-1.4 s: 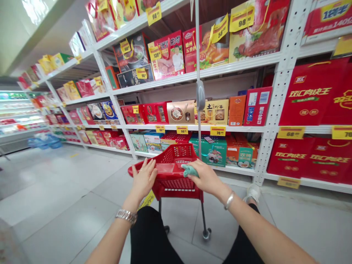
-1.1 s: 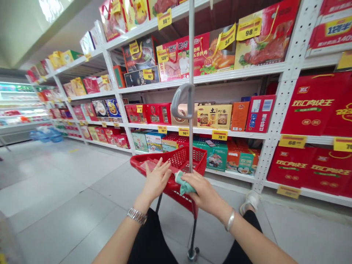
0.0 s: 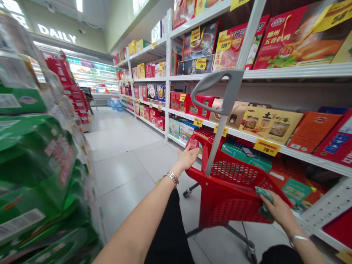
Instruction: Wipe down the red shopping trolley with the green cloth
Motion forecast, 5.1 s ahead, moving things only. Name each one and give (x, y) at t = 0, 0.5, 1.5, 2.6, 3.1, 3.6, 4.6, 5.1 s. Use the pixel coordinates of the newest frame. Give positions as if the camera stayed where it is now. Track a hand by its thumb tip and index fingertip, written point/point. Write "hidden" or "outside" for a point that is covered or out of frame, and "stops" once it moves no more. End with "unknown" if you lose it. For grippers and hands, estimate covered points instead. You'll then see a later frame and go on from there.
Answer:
red shopping trolley: (231, 183) (237, 190) (219, 182) (217, 186) (214, 185) (218, 178) (219, 182) (216, 181)
green cloth: (265, 201) (240, 189) (257, 205) hidden (238, 228) (204, 218) (231, 230) (232, 210)
left hand: (197, 150)/(200, 150) (200, 150)/(204, 148) (194, 174)/(195, 174) (210, 179)/(206, 170) (204, 174)/(202, 167) (209, 189)/(203, 176) (211, 199)/(205, 180) (199, 191)/(200, 173)
right hand: (260, 195)/(260, 193) (238, 187)/(237, 185) (255, 204)/(251, 201) unknown

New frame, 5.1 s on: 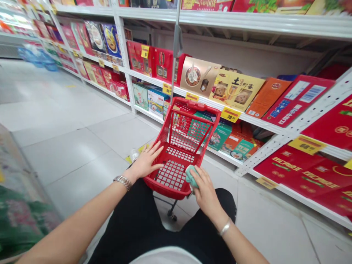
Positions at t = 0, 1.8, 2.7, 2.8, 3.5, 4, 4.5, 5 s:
red shopping trolley: (179, 153) (203, 150) (189, 153) (189, 154) (187, 150) (182, 154) stops
green cloth: (191, 176) (213, 168) (185, 165) (201, 162) (183, 165) (231, 149) (229, 145) (229, 158)
left hand: (163, 164)/(164, 147) (195, 182)/(188, 164) (150, 154)/(153, 154) (151, 155)/(154, 154) (149, 154)/(153, 155) (143, 153)/(147, 155) (144, 153)/(147, 153) (135, 147)/(141, 149)
right hand: (195, 184)/(189, 170) (210, 171)/(210, 157) (191, 164)/(183, 158) (208, 161)/(199, 156) (186, 163)/(180, 154) (233, 149)/(226, 143) (222, 148)/(226, 142) (224, 163)/(224, 152)

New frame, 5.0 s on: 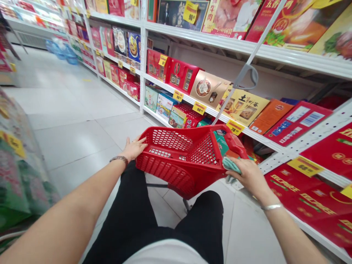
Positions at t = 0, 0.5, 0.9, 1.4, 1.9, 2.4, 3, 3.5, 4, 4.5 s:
red shopping trolley: (185, 158) (191, 153) (192, 151) (193, 155) (186, 155) (186, 152) (173, 153) (180, 152) (173, 150) (181, 160)
green cloth: (232, 166) (222, 172) (219, 181) (214, 166) (200, 170) (226, 161) (195, 170) (219, 162) (175, 188) (217, 174)
left hand: (144, 145)/(148, 147) (187, 153)/(189, 144) (189, 164)/(192, 155) (193, 184)/(192, 152) (169, 171)/(174, 150) (177, 155)/(176, 146) (167, 159)/(167, 141) (184, 160)/(183, 143) (139, 135)/(150, 132) (137, 121)/(143, 116)
right hand: (226, 170)/(227, 160) (218, 174)/(220, 165) (224, 184)/(214, 172) (210, 170)/(207, 160) (206, 176)/(199, 161) (223, 162)/(223, 156) (195, 172)/(193, 160) (215, 163)/(216, 157) (181, 194)/(172, 183) (215, 176)/(214, 165)

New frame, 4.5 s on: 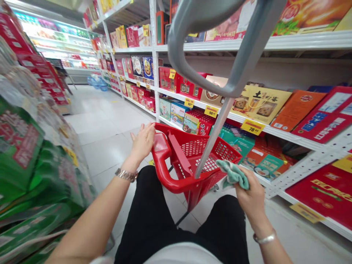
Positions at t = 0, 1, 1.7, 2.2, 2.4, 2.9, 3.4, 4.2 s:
red shopping trolley: (195, 161) (203, 166) (202, 160) (199, 159) (197, 158) (196, 157) (192, 155) (194, 154)
green cloth: (233, 175) (236, 177) (175, 160) (228, 172) (218, 173) (185, 163) (219, 171) (200, 162)
left hand: (153, 129)/(158, 124) (174, 148)/(172, 141) (171, 144)/(170, 140) (170, 141)/(169, 139) (169, 138)/(168, 136) (162, 134)/(163, 134) (162, 132)/(159, 135) (160, 135)/(159, 136)
right hand: (231, 177)/(229, 165) (237, 180)/(233, 171) (182, 168)/(171, 161) (231, 174)/(225, 165) (217, 174)/(214, 165) (180, 161)/(183, 154) (221, 165)/(213, 160) (201, 169)/(194, 159)

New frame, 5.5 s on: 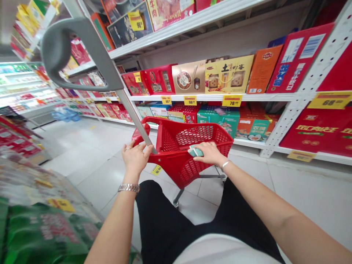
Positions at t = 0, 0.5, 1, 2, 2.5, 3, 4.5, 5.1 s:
red shopping trolley: (184, 148) (185, 148) (182, 152) (183, 150) (192, 149) (192, 146) (179, 146) (175, 151)
green cloth: (195, 153) (211, 148) (194, 156) (211, 161) (213, 167) (202, 170) (193, 178) (206, 153)
left hand: (149, 147)/(148, 146) (146, 143)/(148, 143) (134, 143)/(138, 140) (137, 138)/(135, 133) (166, 147)/(153, 139) (179, 150)/(161, 143) (170, 160)/(158, 149) (162, 160)/(153, 148)
right hand: (196, 157)/(193, 150) (213, 145)/(213, 147) (195, 154)/(197, 155) (212, 160)/(213, 158) (212, 171)/(212, 166) (203, 175)/(202, 163) (195, 182)/(190, 177) (208, 164)/(202, 155)

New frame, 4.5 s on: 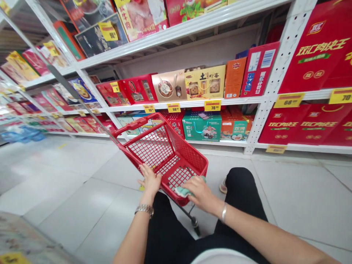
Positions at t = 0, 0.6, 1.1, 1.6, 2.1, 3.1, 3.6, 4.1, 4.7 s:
red shopping trolley: (167, 158) (163, 163) (167, 167) (170, 166) (172, 168) (184, 147) (189, 148) (186, 157) (186, 153)
green cloth: (184, 190) (195, 160) (223, 180) (200, 163) (207, 175) (193, 156) (185, 170) (208, 143) (184, 164)
left hand: (158, 173)/(144, 164) (150, 176)/(138, 163) (152, 179)/(141, 166) (155, 179)/(144, 166) (164, 192)/(150, 178) (171, 169)/(155, 173) (165, 172)/(154, 167) (153, 169)/(145, 162) (162, 167)/(155, 160)
right hand: (188, 194)/(182, 190) (198, 171)/(192, 163) (226, 179)/(214, 174) (201, 171)/(196, 160) (213, 181)/(201, 179) (196, 157)/(194, 157) (192, 172)/(182, 169) (214, 146)/(205, 141) (191, 164)/(183, 162)

